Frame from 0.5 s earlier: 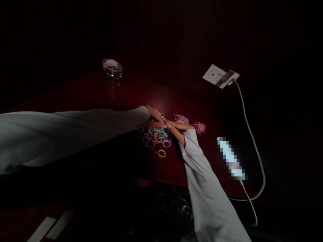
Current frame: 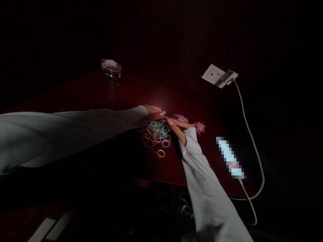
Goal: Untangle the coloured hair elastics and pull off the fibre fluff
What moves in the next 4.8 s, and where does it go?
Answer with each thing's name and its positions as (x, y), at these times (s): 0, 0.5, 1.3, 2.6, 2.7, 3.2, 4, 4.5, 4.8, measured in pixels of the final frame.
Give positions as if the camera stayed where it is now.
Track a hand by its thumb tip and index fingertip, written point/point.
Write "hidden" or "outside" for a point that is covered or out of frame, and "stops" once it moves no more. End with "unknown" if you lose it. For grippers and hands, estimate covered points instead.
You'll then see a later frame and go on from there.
thin pink hair elastic: (165, 117) (166, 118) (166, 121) (169, 114) (169, 116) (167, 122) (168, 122) stops
left hand: (164, 113)/(163, 124) (164, 118)/(161, 122) (164, 118)/(161, 122) (161, 105)/(156, 110) (162, 110)/(157, 115) (164, 119)/(160, 123) (164, 122)/(161, 123) (164, 119)/(160, 123) (164, 119)/(159, 122)
right hand: (167, 121)/(163, 117) (168, 121)/(164, 116) (165, 121)/(164, 125) unknown

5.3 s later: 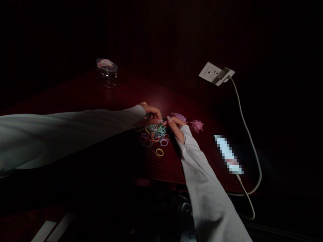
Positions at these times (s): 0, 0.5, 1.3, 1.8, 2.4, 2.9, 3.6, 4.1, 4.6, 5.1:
thin pink hair elastic: (166, 122) (165, 121) (174, 117) (166, 122) (166, 122) (175, 119) (191, 119) (194, 120) hidden hidden
left hand: (161, 121)/(158, 123) (160, 121)/(158, 123) (162, 119)/(158, 121) (161, 121)/(159, 122) (160, 126)/(161, 124) (161, 127)/(159, 127) (162, 122)/(157, 127) (160, 123)/(158, 126) (160, 121)/(158, 124) (156, 105)/(160, 103)
right hand: (165, 116)/(163, 127) (164, 118)/(164, 126) (185, 109)/(182, 119) (166, 117)/(166, 126) (164, 118)/(165, 128) (175, 111)/(174, 121) (193, 115)/(191, 121) (197, 114)/(190, 119) (161, 122)/(161, 125) (164, 121)/(164, 124)

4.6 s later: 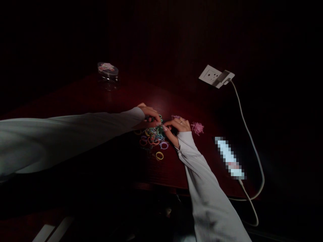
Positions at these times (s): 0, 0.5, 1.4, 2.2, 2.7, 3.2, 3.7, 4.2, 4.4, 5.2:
thin pink hair elastic: hidden hidden hidden hidden hidden (150, 118) (152, 116) (158, 112) stops
left hand: (160, 124)/(158, 126) (156, 108)/(160, 106) (144, 114)/(142, 112) (146, 106)/(137, 112) (146, 106)/(137, 113) (150, 107)/(139, 115) (154, 112)/(144, 115) (155, 111)/(148, 116) (155, 110)/(148, 115) (154, 107)/(146, 112)
right hand: (161, 124)/(161, 127) (164, 124)/(164, 127) (164, 118)/(162, 122) (141, 119)/(141, 118) (141, 123)/(141, 123) (148, 118)/(148, 119) (151, 118)/(152, 116) (161, 108)/(157, 117) (157, 110)/(156, 117) (167, 107)/(163, 115)

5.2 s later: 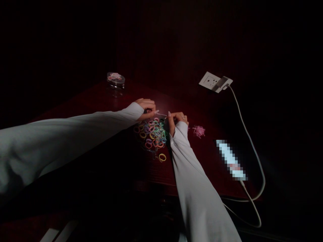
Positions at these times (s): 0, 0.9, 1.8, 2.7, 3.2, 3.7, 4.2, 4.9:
left hand: (157, 111)/(150, 116) (159, 113)/(154, 120) (160, 114)/(156, 119) (160, 114)/(155, 120) (158, 114)/(152, 119) (159, 115)/(152, 120) (159, 114)/(154, 121) (161, 119)/(159, 118)

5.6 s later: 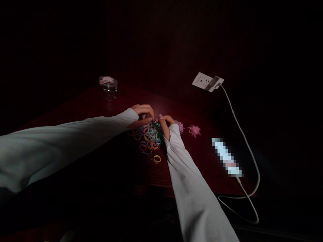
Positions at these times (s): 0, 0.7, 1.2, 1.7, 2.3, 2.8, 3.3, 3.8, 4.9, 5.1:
right hand: (159, 114)/(155, 123) (160, 113)/(156, 122) (159, 113)/(156, 122) (158, 114)/(154, 123) (155, 116)/(151, 124) (152, 117)/(151, 124) (155, 116)/(152, 122) (156, 115)/(153, 121) (153, 116)/(153, 123) (153, 116)/(153, 123)

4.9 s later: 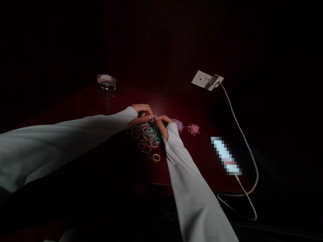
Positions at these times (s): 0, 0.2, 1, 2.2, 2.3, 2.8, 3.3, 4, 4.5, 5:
thin pink hair elastic: (154, 118) (154, 118) (155, 117) (172, 130) (172, 130) (169, 126) (178, 124) (188, 121) hidden hidden
left hand: (153, 117)/(151, 120) (153, 117)/(151, 119) (153, 117)/(151, 120) (150, 119)/(149, 115) (152, 121)/(151, 116) (151, 117)/(154, 115) (150, 112)/(155, 116) (153, 118)/(159, 120) (140, 113)/(144, 113) (146, 127)/(145, 121)
right hand: (152, 115)/(152, 122) (152, 115)/(152, 122) (154, 113)/(152, 120) (174, 129)/(170, 133) (172, 129)/(169, 132) (166, 122)/(170, 118) unknown

